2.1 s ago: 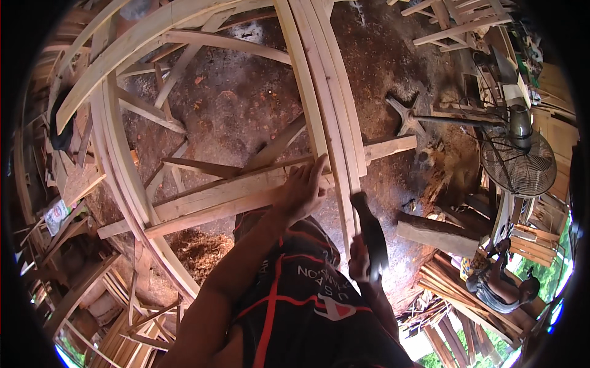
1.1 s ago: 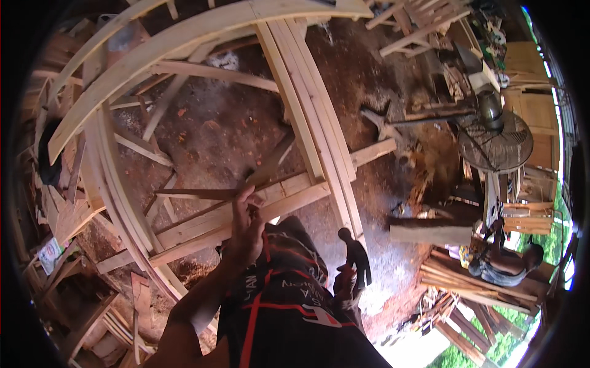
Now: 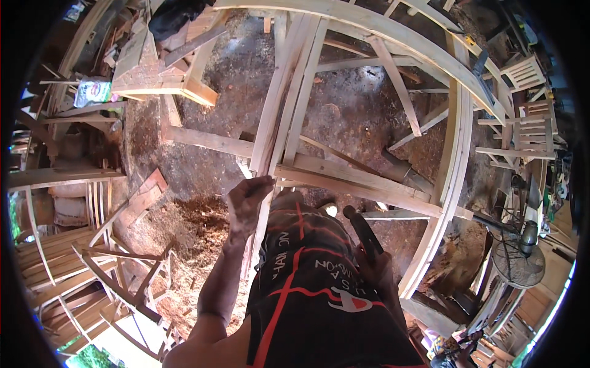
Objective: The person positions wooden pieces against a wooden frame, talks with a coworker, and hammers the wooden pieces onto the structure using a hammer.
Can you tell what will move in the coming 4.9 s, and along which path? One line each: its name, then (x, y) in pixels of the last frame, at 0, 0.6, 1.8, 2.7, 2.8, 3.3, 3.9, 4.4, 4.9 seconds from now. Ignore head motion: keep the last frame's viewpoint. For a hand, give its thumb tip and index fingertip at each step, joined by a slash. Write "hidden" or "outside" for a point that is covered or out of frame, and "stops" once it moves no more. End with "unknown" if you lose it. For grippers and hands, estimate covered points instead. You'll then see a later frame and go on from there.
claw hammer with orange and black handle: (366, 236) (359, 235) (331, 172) (330, 188) (332, 188) (323, 178) (324, 176) (324, 177) (329, 179)
short wooden crosspiece: (360, 190) (360, 190) (363, 193) (356, 205) (355, 205) (356, 201) stops
left hand: (269, 186)/(267, 179) (274, 170)/(273, 161) (295, 184)/(265, 156) (287, 184)/(274, 170) (289, 185)/(277, 171) (284, 182)/(271, 163) (281, 176)/(270, 163) (280, 177)/(269, 159) (281, 179)/(270, 167)
right hand: (356, 253)/(361, 244) (348, 254)/(355, 247) (324, 188)/(337, 171) (328, 204)/(337, 187) (328, 204)/(337, 188) (324, 192)/(332, 182) (324, 188)/(332, 180) (322, 190)/(332, 182) (327, 194)/(335, 181)

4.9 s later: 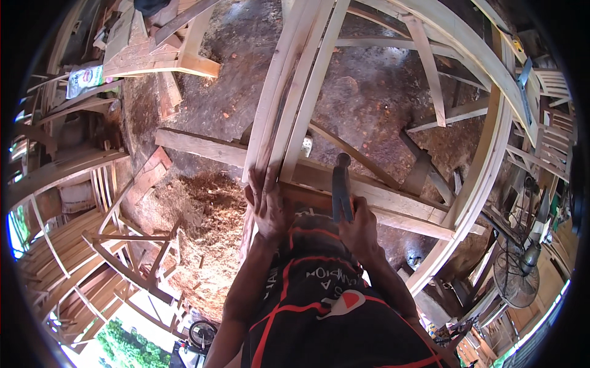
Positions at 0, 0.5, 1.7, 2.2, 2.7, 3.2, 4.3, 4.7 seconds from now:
claw hammer with orange and black handle: (343, 193) (343, 192) (340, 252) (355, 209) (351, 185) (346, 178) (324, 197) (320, 186)
short wooden crosspiece: (371, 213) (372, 210) (382, 204) (401, 198) (387, 211) (388, 208) (346, 162) (345, 163)
left hand: (288, 194)/(276, 180) (286, 192)/(275, 179) (293, 193)/(285, 181) (295, 187)/(289, 177) (287, 192)/(280, 180) (285, 189)/(277, 176) (298, 182)/(285, 168) (301, 182)/(286, 168)
right hand: (339, 212)/(350, 195) (339, 208)/(350, 195) (339, 264)/(335, 243) (344, 234)/(348, 222) (334, 198)/(349, 191) (338, 197)/(350, 187) (334, 215)/(328, 204) (332, 211)/(327, 197)

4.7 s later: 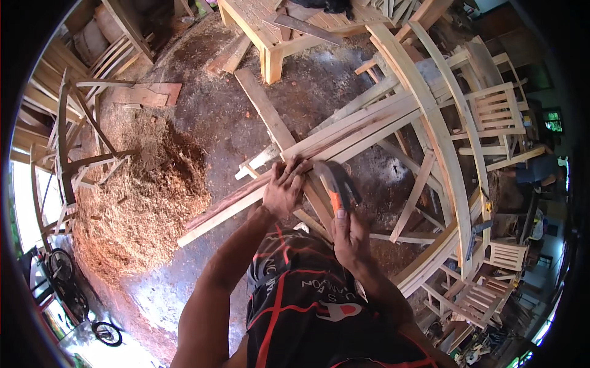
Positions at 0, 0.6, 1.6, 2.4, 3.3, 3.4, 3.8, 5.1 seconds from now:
claw hammer with orange and black handle: (337, 195) (330, 197) (338, 195) (371, 270) hidden hidden hidden (351, 208)
short wooden crosspiece: (322, 212) (316, 204) (321, 209) (308, 252) (308, 252) (308, 252) (308, 252) (336, 240)
left hand: (300, 194)/(302, 175) (299, 191)/(302, 174) (300, 191)/(302, 173) (297, 225)/(293, 206) (298, 201)/(303, 202) (308, 240)/(301, 240) (352, 242)/(353, 237) (350, 234)/(348, 227)
right hand: (336, 215)/(332, 207) (333, 211)/(330, 204) (335, 212)/(331, 200) (361, 277)/(358, 280) (326, 300)/(331, 294) (320, 307)/(327, 303) (326, 327)/(336, 322) (351, 218)/(344, 208)

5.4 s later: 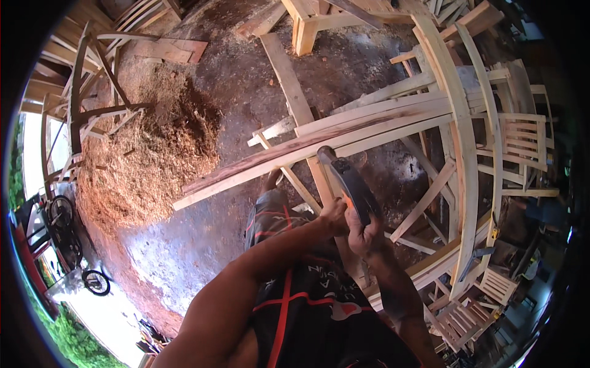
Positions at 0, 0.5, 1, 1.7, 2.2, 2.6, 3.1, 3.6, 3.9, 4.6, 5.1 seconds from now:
claw hammer with orange and black handle: (354, 195) (383, 244) (327, 335) (312, 317) (325, 317) (341, 314) (334, 316) (328, 319) (351, 316) (330, 315) (333, 281)
short wooden crosspiece: (337, 230) (324, 225) (314, 224) (314, 224) (314, 224) (322, 231) (317, 240) (305, 242) stops
large wooden frame with long side rails: (378, 122) (378, 122) (378, 122) (378, 122) (378, 122) (394, 112) (393, 114) (380, 118) stops
left hand: (358, 220)/(360, 214) (339, 191)/(349, 175) (312, 116)/(301, 105) (307, 95)/(295, 93) (277, 145)/(284, 104) (283, 150)/(293, 113) (267, 146)/(272, 108) (255, 140)/(259, 99) (334, 143)/(342, 92) (264, 176)/(272, 118) (253, 181)/(254, 130)
right hand: (348, 204)/(343, 195) (377, 249)/(377, 242) (336, 328)/(326, 328) (323, 314)/(312, 309) (330, 305)/(338, 312) (345, 304)/(343, 307) (337, 307)/(331, 313) (325, 310)/(327, 309) (345, 307)/(349, 307) (313, 301)/(317, 311) (310, 277)/(325, 283)

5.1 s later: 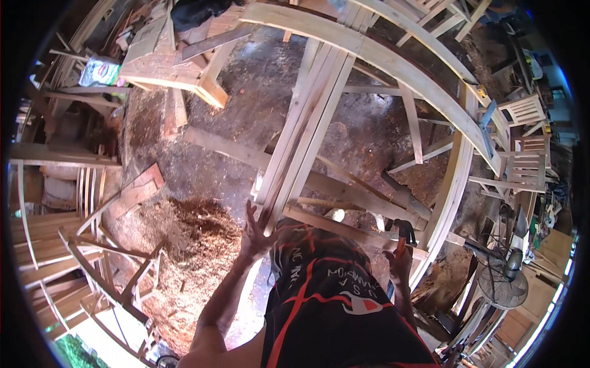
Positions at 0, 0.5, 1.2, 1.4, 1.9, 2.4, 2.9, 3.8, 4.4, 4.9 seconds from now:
claw hammer with orange and black handle: (401, 241) (398, 245) (407, 284) (406, 278) (408, 282) (409, 250) (407, 245) (394, 237) (383, 172) (349, 163)
left hand: (280, 232)/(246, 201) (278, 227)/(241, 194) (302, 170)/(280, 127) (297, 165)/(268, 126) (304, 172)/(284, 128) (308, 173)/(293, 126) (306, 173)/(293, 127) (368, 223)/(357, 224) (371, 222)/(360, 224) (371, 224)/(362, 224)
right hand: (383, 254)/(397, 247) (377, 254)/(391, 239) (390, 289)/(390, 286) (397, 284)/(398, 281) (396, 276)/(399, 274) (392, 259)/(396, 264) (390, 253)/(397, 261) (390, 245)/(397, 250) (377, 183)/(370, 175) (346, 181)/(336, 178)

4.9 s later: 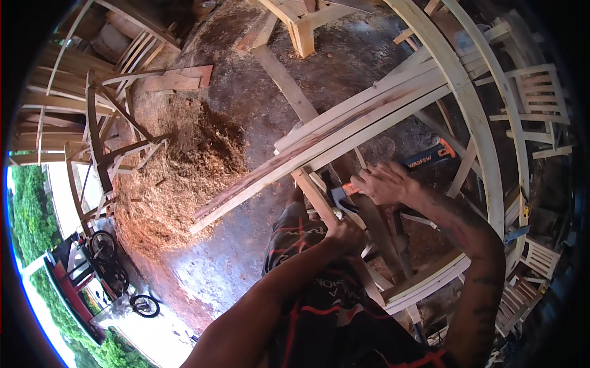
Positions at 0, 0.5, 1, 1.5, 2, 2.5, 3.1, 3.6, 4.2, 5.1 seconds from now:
claw hammer with orange and black handle: (383, 176) (381, 169) (380, 169) (363, 193) (339, 175) (342, 175) (405, 260) (348, 320) (351, 326) (356, 335)
short wooden crosspiece: (339, 234) (334, 234) (335, 233) (344, 229) (347, 224) (345, 224) (339, 231) (331, 246) stops
left hand: (359, 244)/(352, 238) (360, 246)/(352, 239) (359, 246)/(352, 238) (363, 242)/(356, 239) (364, 240)/(360, 238) (363, 240)/(360, 238) (360, 245)/(356, 239) (294, 192)/(296, 157) (303, 182)/(314, 148) (257, 143)/(248, 107)
right hand: (368, 190)/(362, 181) (359, 185)/(356, 177) (358, 184)/(352, 176) (362, 200)/(360, 199) (340, 191)/(336, 184) (345, 194)/(339, 188) (395, 269)/(393, 267) (334, 321)/(331, 327) (306, 306)/(308, 306) (358, 334)/(345, 334)

